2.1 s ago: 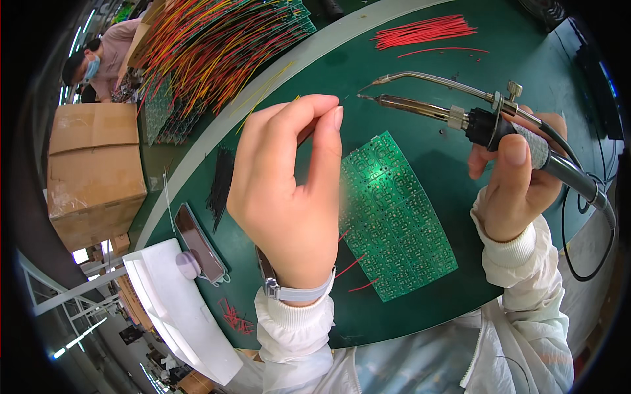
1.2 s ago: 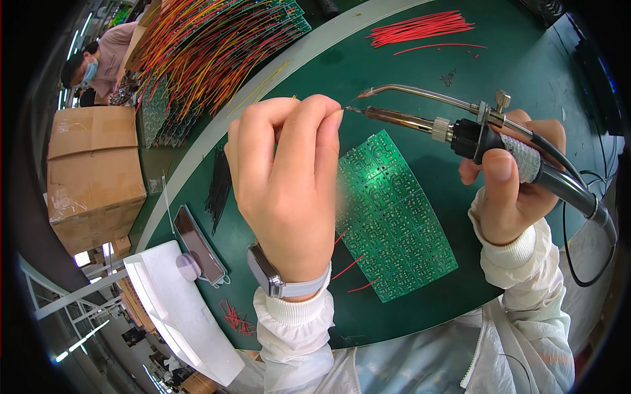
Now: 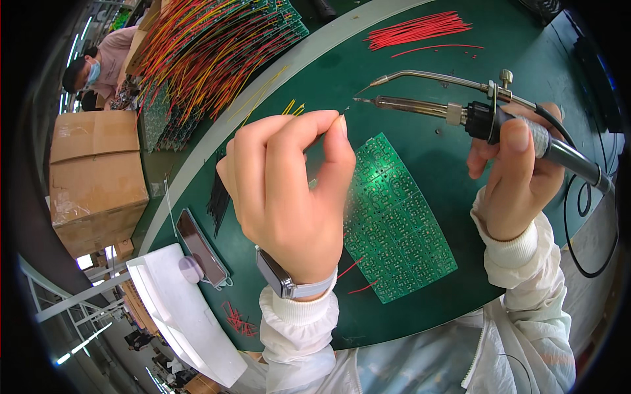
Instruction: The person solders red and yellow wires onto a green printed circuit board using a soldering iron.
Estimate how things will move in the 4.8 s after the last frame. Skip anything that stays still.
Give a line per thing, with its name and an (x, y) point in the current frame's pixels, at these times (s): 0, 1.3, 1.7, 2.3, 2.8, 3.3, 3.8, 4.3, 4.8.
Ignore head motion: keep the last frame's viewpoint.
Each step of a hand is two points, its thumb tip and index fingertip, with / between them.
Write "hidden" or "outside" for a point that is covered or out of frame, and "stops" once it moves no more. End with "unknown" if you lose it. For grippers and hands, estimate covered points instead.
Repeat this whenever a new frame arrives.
soldering iron with solder feeder: (487, 122) (493, 114) (499, 99) (499, 97) (490, 101) (473, 104) stops
thin black wire: (317, 139) (351, 118) (353, 123) (379, 131) (360, 142) (367, 171) (291, 164) (287, 167) (178, 162)
left hand: (326, 125)/(322, 120) (338, 128)/(335, 138) (338, 133)/(332, 136) (359, 143)/(355, 140) (332, 135)/(325, 127) (345, 158)/(338, 147) (346, 162)/(338, 148) (335, 162)/(336, 149) (192, 143)/(192, 141)
right hand: (514, 126)/(498, 113) (528, 93)/(504, 114) (523, 78)/(508, 119) (517, 75)/(515, 121) (512, 70)/(505, 129) (488, 71)/(491, 126) (488, 74)/(490, 126) (489, 75)/(490, 128) (492, 69)/(495, 121)

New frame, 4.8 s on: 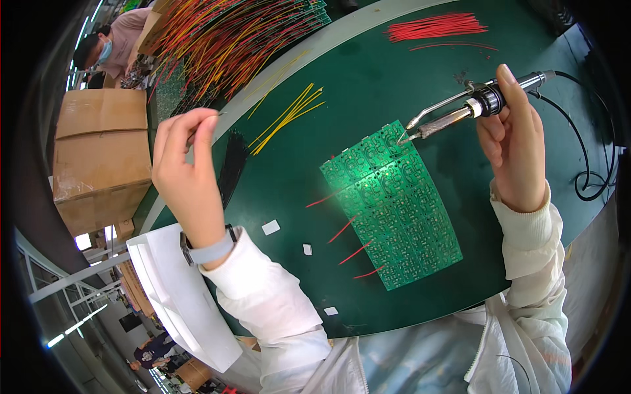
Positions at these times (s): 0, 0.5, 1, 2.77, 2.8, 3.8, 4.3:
soldering iron with solder feeder: (488, 100) (483, 101) (480, 101) (450, 108) (449, 108) (470, 116) (491, 294)
thin black wire: (195, 134) (213, 143) (215, 138) (209, 160) (209, 160) (209, 160) hidden
left hand: (209, 118)/(209, 116) (205, 145)/(202, 146) (215, 142)/(212, 145) (226, 276)/(220, 269) (234, 284)/(228, 277) (225, 299)/(224, 300) (391, 295)/(392, 292)
right hand: (505, 69)/(505, 118) (499, 70)/(503, 119) (496, 68)/(499, 121) (469, 90)/(456, 102) (470, 91)/(456, 104) (494, 98)/(476, 113) (481, 309)/(511, 277)

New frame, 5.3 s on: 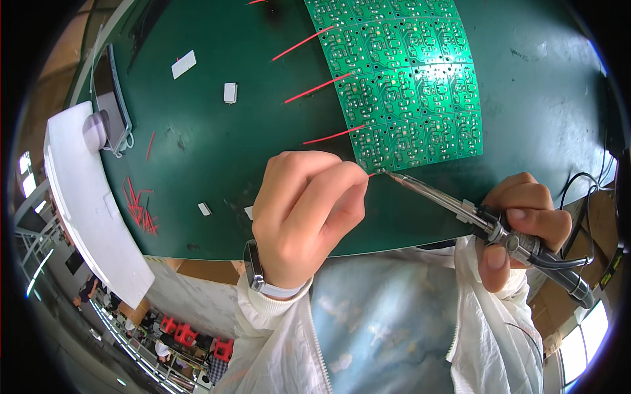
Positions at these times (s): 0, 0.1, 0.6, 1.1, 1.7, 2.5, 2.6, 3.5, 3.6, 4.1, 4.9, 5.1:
soldering iron with solder feeder: (493, 226) (493, 227) (491, 226) (490, 227) (489, 229) (495, 233) (496, 235) (585, 94) hidden hidden outside outside
short red wire: (370, 175) (369, 175) (369, 175) (369, 176) (370, 176) (371, 177) (371, 176) (352, 151) (327, 159) stops
left hand: (343, 181)/(351, 174) (345, 190)/(353, 175) (345, 188)/(354, 174) (346, 189)/(355, 175) (347, 190)/(354, 172) (347, 191)/(356, 176) (346, 190)/(354, 175) (332, 161)/(336, 137) (270, 125)/(265, 95) outside outside unknown
right hand: (483, 261)/(521, 216) (481, 261)/(520, 215) (477, 264)/(516, 215) (475, 266)/(514, 217) (472, 270)/(514, 218) (493, 272)/(526, 225) (483, 260)/(525, 229) (601, 118)/(596, 95) unknown

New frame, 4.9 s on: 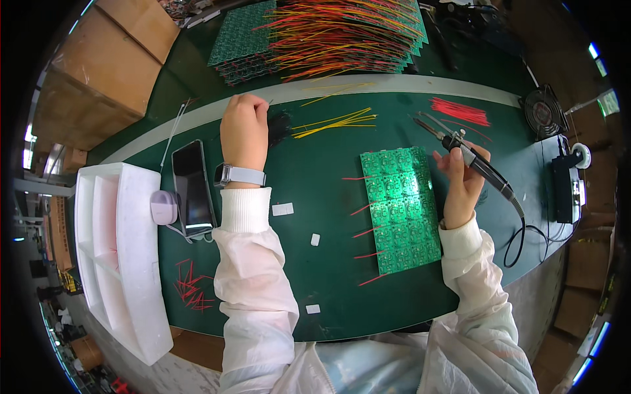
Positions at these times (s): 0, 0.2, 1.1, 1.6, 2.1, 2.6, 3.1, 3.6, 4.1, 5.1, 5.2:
soldering iron with solder feeder: (454, 144) (452, 146) (440, 178) (434, 177) (432, 179) (432, 184) (432, 184) (436, 184) (449, 182) stops
thin black wire: hidden (301, 87) (353, 173) (353, 171) (354, 172) (356, 173) (357, 173) (359, 174) (339, 171) stops
left hand: (263, 102)/(259, 105) (296, 91)/(296, 87) (362, 172)/(364, 165) (359, 171)/(363, 166) (359, 173)/(363, 170) (360, 174)/(363, 172) (360, 175)/(362, 174) (359, 171)/(365, 168) (342, 145)/(338, 137) (291, 117)/(288, 115) (297, 121)/(293, 118)
right hand: (455, 149)/(461, 143) (452, 153)/(460, 146) (443, 184)/(454, 173) (436, 183)/(448, 172) (434, 187)/(447, 173) (432, 193)/(446, 178) (433, 193)/(447, 178) (438, 192)/(451, 177) (452, 186)/(462, 178) stops

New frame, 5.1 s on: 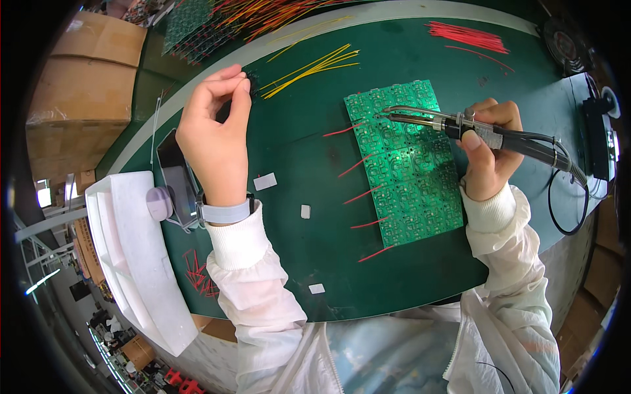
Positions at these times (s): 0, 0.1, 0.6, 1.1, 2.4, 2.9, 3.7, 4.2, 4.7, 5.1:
soldering iron with solder feeder: (457, 126) (460, 127) (467, 149) (454, 151) (449, 158) (451, 157) (458, 158) (465, 157) (465, 157) (475, 184)
thin black wire: (246, 76) (241, 77) (348, 151) (349, 154) hidden (352, 156) (372, 149) (328, 170) stops
left hand: (245, 82)/(242, 81) (249, 85)/(244, 83) (352, 151)/(354, 144) (353, 155)/(356, 148) unknown
right hand: (463, 132)/(475, 120) (466, 132)/(476, 120) (475, 154)/(486, 138) (461, 158)/(472, 140) (455, 169)/(467, 146) (455, 168)/(468, 145) (466, 170)/(477, 144) (472, 169)/(483, 145) (472, 168)/(482, 145) (478, 197)/(492, 169)

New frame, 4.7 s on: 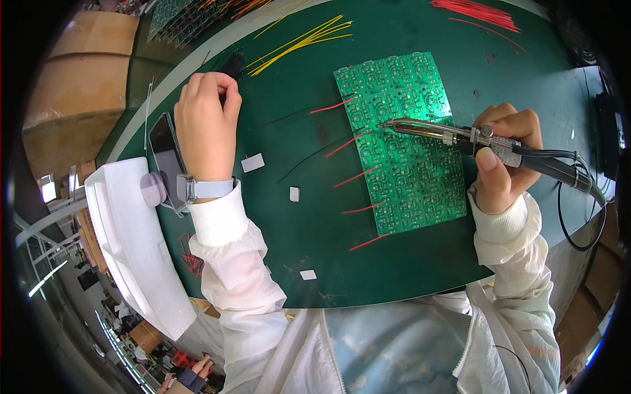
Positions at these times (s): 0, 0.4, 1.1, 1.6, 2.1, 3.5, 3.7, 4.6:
soldering iron with solder feeder: (470, 141) (481, 172) (462, 176) (461, 177) (459, 180) (462, 180) (460, 181) (491, 131)
left hand: (227, 87)/(222, 84) (351, 171)/(351, 158) (352, 169)/(357, 161) stops
right hand: (478, 154)/(490, 129) (484, 187)/(500, 157) (465, 189)/(483, 161) (462, 193)/(481, 163) (458, 202)/(480, 169) (460, 203)/(482, 168) (459, 204)/(480, 169) (495, 153)/(507, 125)

